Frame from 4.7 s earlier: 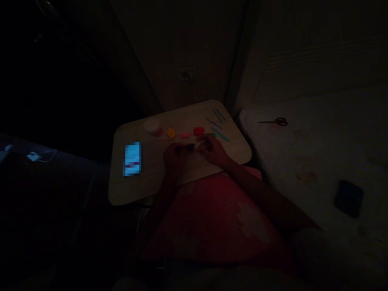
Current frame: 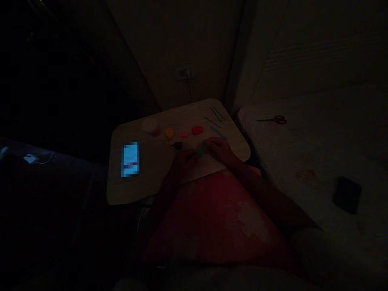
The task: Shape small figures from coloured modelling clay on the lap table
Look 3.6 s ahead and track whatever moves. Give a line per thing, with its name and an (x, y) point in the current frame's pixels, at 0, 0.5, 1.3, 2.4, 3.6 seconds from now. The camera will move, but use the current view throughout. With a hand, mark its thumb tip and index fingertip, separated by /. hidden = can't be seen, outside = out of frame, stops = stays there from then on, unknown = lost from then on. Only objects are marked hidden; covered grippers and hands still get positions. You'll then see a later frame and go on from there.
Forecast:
green clay lump: (201, 150) (201, 150) (216, 134) (200, 151) (193, 150)
left hand: (199, 156)/(197, 161) (199, 156)/(195, 161) (195, 157)/(190, 163) (199, 157)/(194, 165) (193, 154)/(196, 150)
right hand: (204, 143)/(205, 149) (207, 140)/(208, 147) (220, 128)/(219, 137) (199, 154)/(204, 158) (205, 143)/(206, 141)

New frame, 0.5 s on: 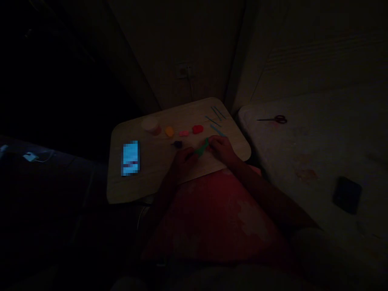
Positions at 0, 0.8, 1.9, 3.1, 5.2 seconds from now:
green clay lump: (201, 149) (217, 133) (200, 150) (193, 149) (193, 155)
left hand: (199, 155)/(195, 160) (195, 156)/(190, 162) (199, 156)/(194, 164) (193, 153)/(196, 149) (199, 157)/(199, 148)
right hand: (207, 139)/(208, 146) (220, 127)/(219, 136) (199, 153)/(204, 157) (205, 142)/(206, 140) (145, 120)/(147, 117)

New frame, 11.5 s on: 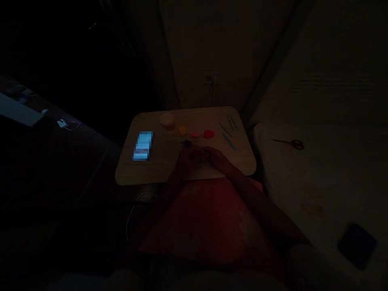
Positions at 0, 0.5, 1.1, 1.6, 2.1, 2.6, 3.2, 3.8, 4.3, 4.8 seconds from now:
left hand: (205, 156)/(204, 153) (205, 155)/(205, 153) (207, 157)/(208, 153) (204, 154)/(202, 154) (207, 157)/(204, 159) (206, 157)/(201, 164) (208, 160)/(203, 157) (206, 156)/(202, 157) (204, 156)/(200, 159) (200, 150)/(198, 158)
right hand: (205, 153)/(199, 151) (205, 159)/(200, 150) (202, 162)/(201, 142) (203, 155)/(203, 159) (204, 157)/(206, 161) (204, 158)/(207, 164) (208, 150)/(211, 160) (204, 153)/(207, 161) (201, 161)/(205, 164) (203, 157)/(204, 163)

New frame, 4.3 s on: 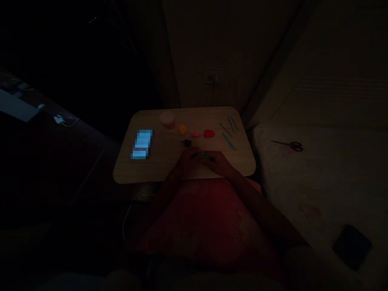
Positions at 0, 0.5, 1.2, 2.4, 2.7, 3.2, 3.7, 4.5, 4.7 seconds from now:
left hand: (203, 155)/(200, 158) (200, 150)/(197, 158) (209, 161)/(202, 159) (204, 154)/(199, 159) (204, 153)/(199, 160) (202, 152)/(197, 162) (202, 153)/(199, 163) (206, 158)/(205, 159) (205, 157)/(204, 160)
right hand: (200, 160)/(204, 164) (203, 156)/(204, 162) (203, 153)/(204, 162) (204, 155)/(204, 163) (199, 161)/(202, 156) (199, 160)/(202, 155) (202, 159)/(202, 162) (205, 155)/(208, 166) (205, 154)/(204, 164)

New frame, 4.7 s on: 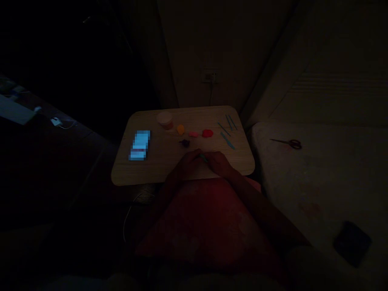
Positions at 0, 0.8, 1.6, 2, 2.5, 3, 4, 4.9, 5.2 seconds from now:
left hand: (204, 157)/(203, 160) (203, 155)/(203, 160) (201, 152)/(198, 162) (206, 158)/(198, 159) (203, 155)/(203, 153) (204, 157)/(202, 152) (201, 153)/(201, 159) (202, 160)/(205, 157) (201, 160)/(205, 156)
right hand: (204, 154)/(204, 164) (199, 162)/(201, 160) (205, 156)/(206, 160) (206, 156)/(201, 151) (201, 161)/(200, 151) (204, 156)/(208, 163) (209, 149)/(210, 153) (203, 156)/(206, 156) (204, 155)/(206, 155)

